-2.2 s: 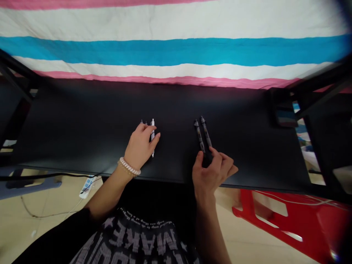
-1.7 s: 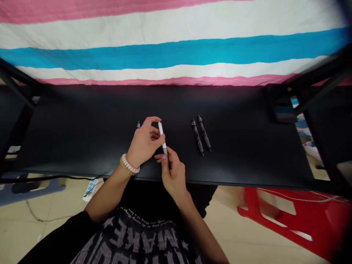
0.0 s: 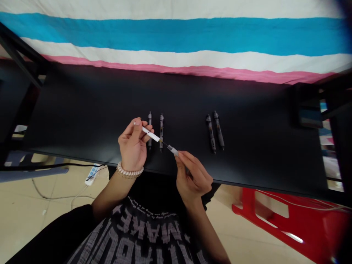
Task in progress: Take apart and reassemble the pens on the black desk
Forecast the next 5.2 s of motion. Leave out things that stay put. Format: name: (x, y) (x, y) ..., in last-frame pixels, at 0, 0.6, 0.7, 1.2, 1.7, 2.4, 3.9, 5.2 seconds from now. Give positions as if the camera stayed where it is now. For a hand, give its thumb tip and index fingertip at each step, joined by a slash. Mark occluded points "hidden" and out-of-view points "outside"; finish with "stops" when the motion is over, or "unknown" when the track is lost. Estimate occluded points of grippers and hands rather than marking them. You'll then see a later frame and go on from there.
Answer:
white retractable pen: (156, 138) (161, 140) (162, 141) (161, 141) (154, 149) (207, 135) stops
gray retractable pen: (161, 132) (161, 132) (161, 132) (161, 132) (161, 132) (161, 132) (162, 142) (159, 142)
left hand: (141, 120)/(142, 120) (149, 123)/(150, 123) (150, 123)/(151, 123) (152, 124)/(152, 123) (141, 122)/(149, 129) (148, 126)/(149, 124) (151, 124)/(152, 123) (140, 122)/(142, 123)
right hand: (177, 157)/(175, 153) (174, 155)/(174, 148) (175, 154)/(177, 148) (174, 154)/(170, 154) (163, 166)/(158, 166) (206, 151)/(215, 146) (171, 161)/(175, 153) (181, 160)/(182, 158)

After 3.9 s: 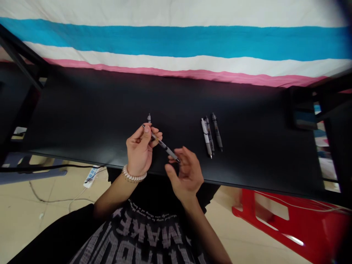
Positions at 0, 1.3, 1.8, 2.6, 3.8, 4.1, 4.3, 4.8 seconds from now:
gray retractable pen: (162, 144) (159, 143) (160, 144) (160, 145) (150, 150) (176, 143) (196, 137) (199, 137)
gray retractable pen: (149, 125) (149, 125) (149, 125) (149, 125) (149, 125) (149, 125) (149, 125) (158, 138)
left hand: (150, 126)/(152, 125) (139, 124)/(142, 125) (152, 128)/(153, 127) (148, 128)/(150, 128) (138, 126)/(144, 134) (152, 125)/(148, 116) (157, 127)/(147, 114) (157, 126)/(157, 121)
right hand: (171, 162)/(174, 154) (180, 161)/(181, 159) (174, 159)/(172, 156) (170, 159)/(170, 154) (158, 165)/(153, 166) (183, 155)/(182, 154) (199, 152)/(213, 145) (162, 155)/(154, 151)

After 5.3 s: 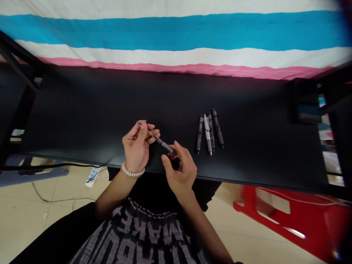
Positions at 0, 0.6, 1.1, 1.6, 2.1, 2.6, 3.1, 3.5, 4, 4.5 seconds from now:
black retractable pen: (218, 128) (218, 128) (218, 128) (218, 128) (218, 128) (218, 128) (219, 129) (203, 129) (174, 130) (170, 144)
dark gray retractable pen: (212, 132) (212, 132) (212, 132) (212, 132) (212, 132) (212, 132) (212, 132) (198, 133) (171, 130) (166, 128)
white retractable pen: (208, 134) (208, 134) (208, 134) (208, 134) (208, 134) (208, 134) (208, 134) (194, 135) (167, 131) (161, 128)
gray retractable pen: (200, 134) (200, 134) (200, 134) (200, 134) (200, 134) (200, 134) (200, 134) (190, 134) (163, 131) (158, 127)
gray retractable pen: (157, 139) (154, 138) (156, 140) (156, 140) (149, 145) (167, 143) (202, 135) (189, 133) (159, 130) (155, 127)
left hand: (148, 123)/(148, 123) (143, 122)/(144, 122) (147, 126)/(148, 125) (145, 125)/(146, 125) (137, 119)/(147, 126) (159, 120)/(169, 123) (207, 165)/(206, 130) (201, 157)/(205, 131) (174, 152)/(176, 126) (156, 132)/(156, 118)
right hand: (168, 154)/(168, 143) (172, 153)/(169, 148) (171, 154)/(167, 149) (170, 153)/(171, 149) (161, 158)/(156, 173) (171, 158)/(166, 161) (225, 134)/(232, 126) (202, 137)/(199, 129) (174, 138)/(174, 130) (175, 158)/(173, 151)

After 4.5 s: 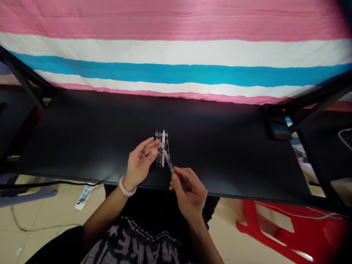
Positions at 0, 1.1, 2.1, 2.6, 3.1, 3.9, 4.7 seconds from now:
black retractable pen: (168, 160) (155, 159) (158, 160) (159, 162) (155, 162) (158, 160) (218, 139)
left hand: (156, 149)/(156, 137) (149, 148)/(147, 144) (152, 148)/(149, 145) (155, 150)/(155, 146) (153, 149)/(153, 146) (144, 141)/(160, 141) (155, 150)/(156, 144)
right hand: (173, 174)/(171, 167) (164, 175)/(168, 168) (171, 171)/(170, 166) (171, 173)/(162, 189) (166, 175)/(162, 171) (168, 174)/(167, 169) (210, 148)/(219, 144)

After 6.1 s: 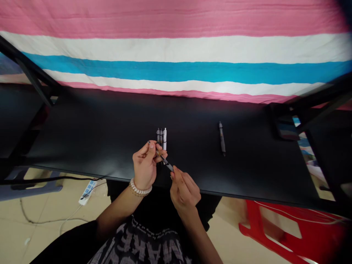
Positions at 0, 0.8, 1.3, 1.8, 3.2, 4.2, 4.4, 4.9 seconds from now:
dark gray retractable pen: (162, 157) (160, 155) (158, 155) (158, 156) (208, 142) stops
white retractable pen: (165, 142) (165, 142) (165, 142) (165, 142) (165, 142) (175, 152) (159, 167) (151, 166)
left hand: (155, 143)/(157, 144) (147, 138)/(149, 139) (148, 141)/(150, 141) (148, 142)/(150, 141) (163, 153)/(165, 146) (161, 152)/(162, 146) (160, 150)/(163, 147) (147, 147)/(148, 145)
right hand: (173, 173)/(170, 166) (171, 169)/(172, 162) (170, 168)/(167, 163) (170, 168)/(168, 166) (207, 158)/(219, 154) (174, 171)/(170, 171) (165, 190)/(160, 193) (165, 177)/(162, 172)

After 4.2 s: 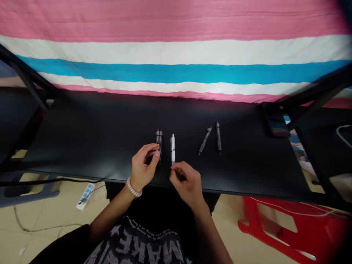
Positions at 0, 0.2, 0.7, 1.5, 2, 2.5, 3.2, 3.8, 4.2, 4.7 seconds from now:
white retractable pen: (173, 151) (158, 165) (152, 161) (150, 168) (155, 168) (155, 159) (154, 156) (156, 157) (150, 161) (152, 162)
left hand: (159, 152)/(160, 145) (158, 150)/(161, 146) (145, 147)/(146, 145) (138, 147)/(140, 144) (138, 146)/(139, 143) (142, 142)/(143, 141) (142, 140)/(143, 139) (145, 141)/(145, 140) (139, 139)/(143, 145) (139, 139)/(149, 143)
right hand: (173, 170)/(169, 170) (164, 189)/(160, 192) (164, 176)/(161, 172) (167, 182)/(164, 177) (165, 177)/(166, 168) (169, 173)/(164, 169) (166, 169)/(163, 167) (166, 170)/(164, 165) (158, 178)/(155, 173) (160, 179)/(156, 174)

